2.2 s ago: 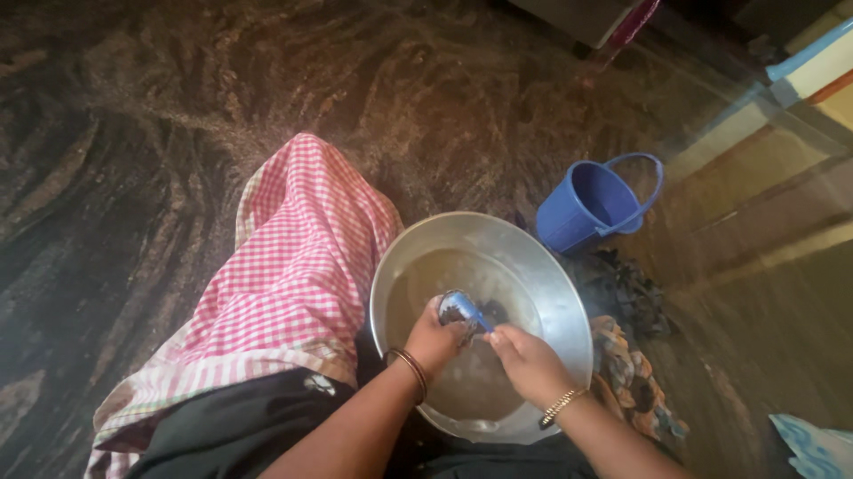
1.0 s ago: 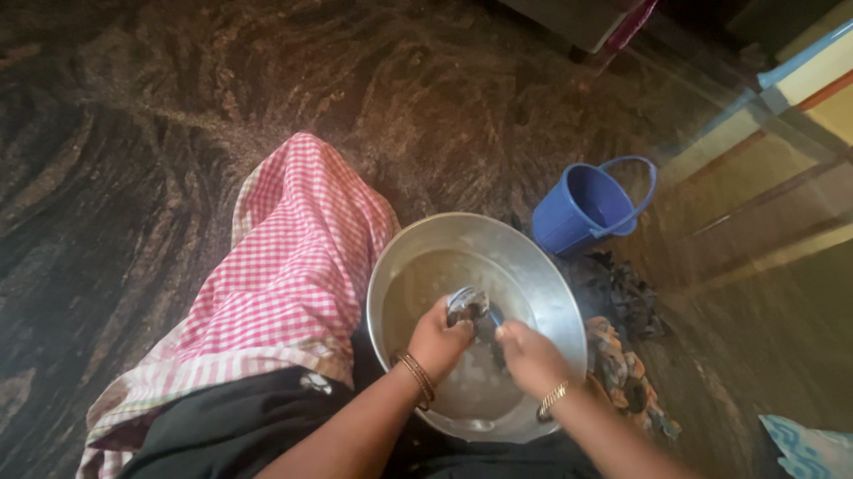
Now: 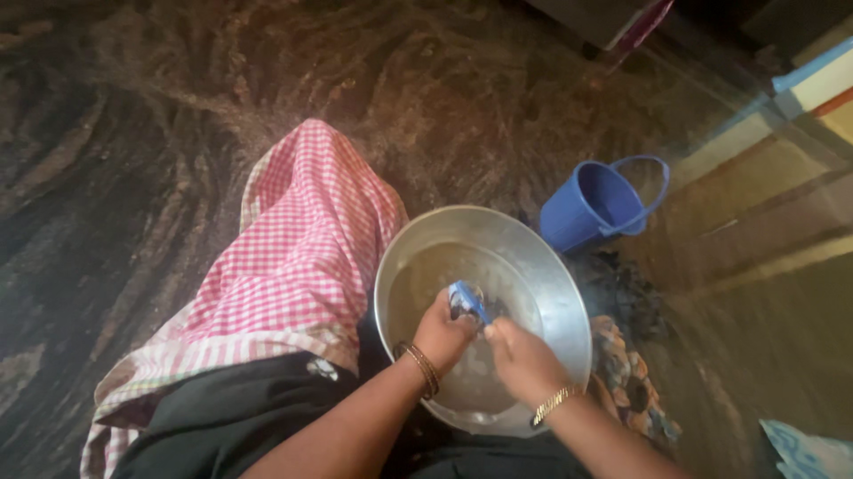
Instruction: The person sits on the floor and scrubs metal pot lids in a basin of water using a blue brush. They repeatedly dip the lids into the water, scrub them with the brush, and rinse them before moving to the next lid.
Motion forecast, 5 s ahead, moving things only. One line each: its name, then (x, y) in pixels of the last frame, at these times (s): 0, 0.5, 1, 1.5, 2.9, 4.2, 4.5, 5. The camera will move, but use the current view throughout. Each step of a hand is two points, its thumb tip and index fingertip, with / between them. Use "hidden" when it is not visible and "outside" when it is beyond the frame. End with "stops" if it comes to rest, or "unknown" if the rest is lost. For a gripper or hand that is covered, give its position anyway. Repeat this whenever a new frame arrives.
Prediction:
blue toothbrush: (482, 315) (480, 315) (480, 315) (482, 314) (496, 305) (497, 370) (512, 306) (482, 309)
left hand: (472, 316)/(472, 291) (471, 315)/(471, 290) (471, 315)/(471, 290) (469, 313)/(469, 287) (463, 314)/(467, 290) (456, 303)/(458, 283) (458, 306)/(455, 284) (468, 315)/(467, 287)
right hand: (495, 326)/(496, 330) (492, 323)/(496, 327) (494, 325)/(495, 321) (494, 325)/(498, 328) (502, 325)/(507, 328) (511, 369)/(515, 369) (522, 321)/(515, 320) (494, 321)/(494, 319)

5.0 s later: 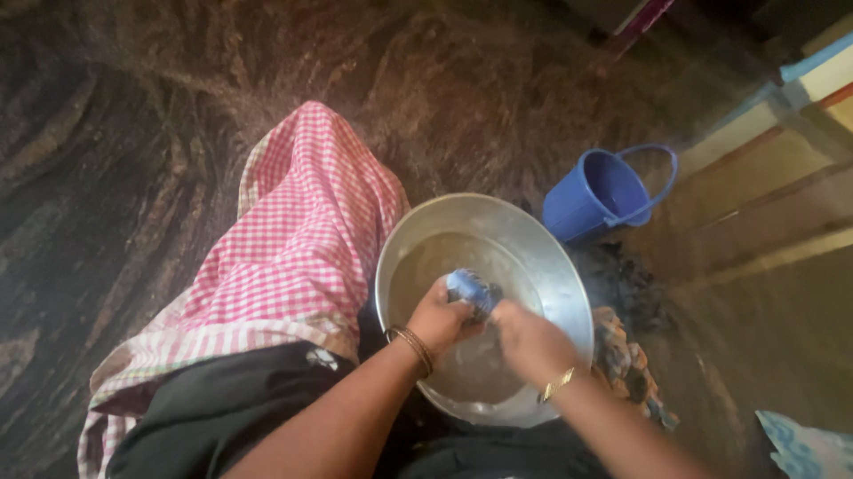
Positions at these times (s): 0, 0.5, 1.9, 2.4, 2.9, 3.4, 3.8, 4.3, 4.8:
blue toothbrush: (485, 301) (481, 311) (481, 309) (478, 312) (482, 299) (495, 295) (478, 312) (503, 296) (515, 305)
left hand: (470, 307)/(469, 278) (470, 310)/(471, 281) (470, 310)/(473, 278) (471, 312)/(474, 282) (471, 310)/(473, 281) (472, 311)/(476, 285) (470, 309)/(474, 280) (470, 307)/(472, 278) (466, 287)/(463, 267)
right hand: (497, 313)/(496, 312) (500, 320)/(498, 315) (501, 321)/(500, 320) (495, 319)/(498, 321) (494, 323)/(494, 319) (496, 319)/(495, 316) (495, 317)/(498, 318) (507, 312)/(514, 318) (519, 322)/(523, 331)

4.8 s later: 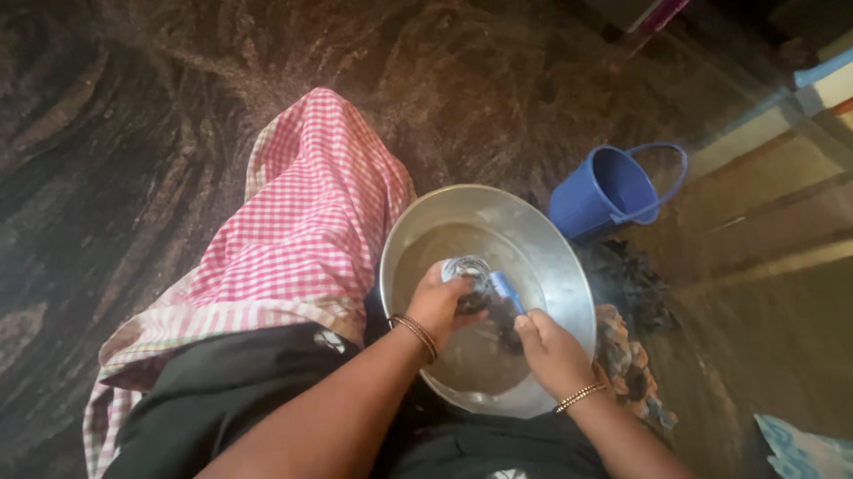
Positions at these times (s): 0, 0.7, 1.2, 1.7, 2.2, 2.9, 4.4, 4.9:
blue toothbrush: (517, 303) (550, 381) (607, 419) (540, 342) (495, 302) (496, 299) (485, 316) (504, 298)
small round ridged metal piece: (467, 279) (469, 313) (475, 312) (474, 304) (473, 295) stops
left hand: (470, 283)/(468, 264) (476, 304)/(472, 293) (485, 309)/(476, 300) (475, 308)/(476, 284) (478, 304)/(479, 281) (474, 307)/(472, 281) (477, 312)/(479, 286) (475, 309)/(480, 286)
right hand: (520, 320)/(524, 329) (549, 408)/(537, 391) (614, 418)/(592, 402) (546, 346)/(526, 349) (501, 318)/(492, 325) (497, 314)/(496, 323) (499, 325)/(499, 328) (504, 317)/(505, 323)

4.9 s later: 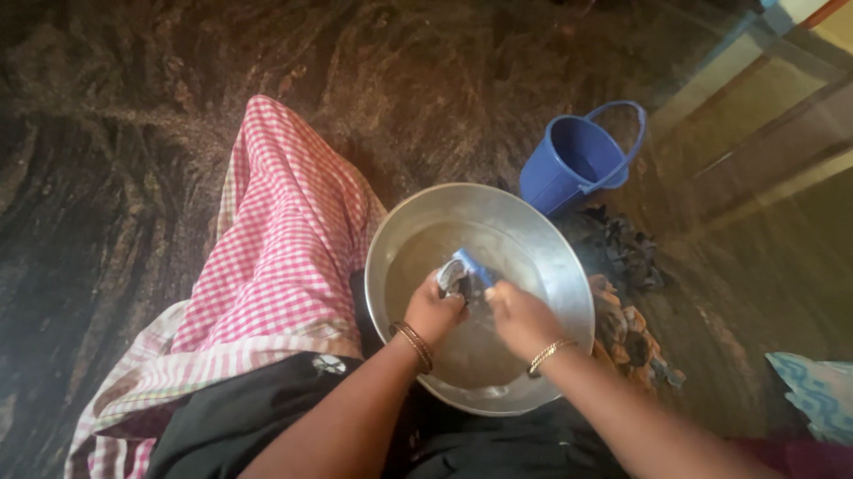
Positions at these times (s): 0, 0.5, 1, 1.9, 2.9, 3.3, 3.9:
blue toothbrush: (485, 279) (488, 278) (473, 289) (491, 280) (476, 301) (492, 286) (470, 291)

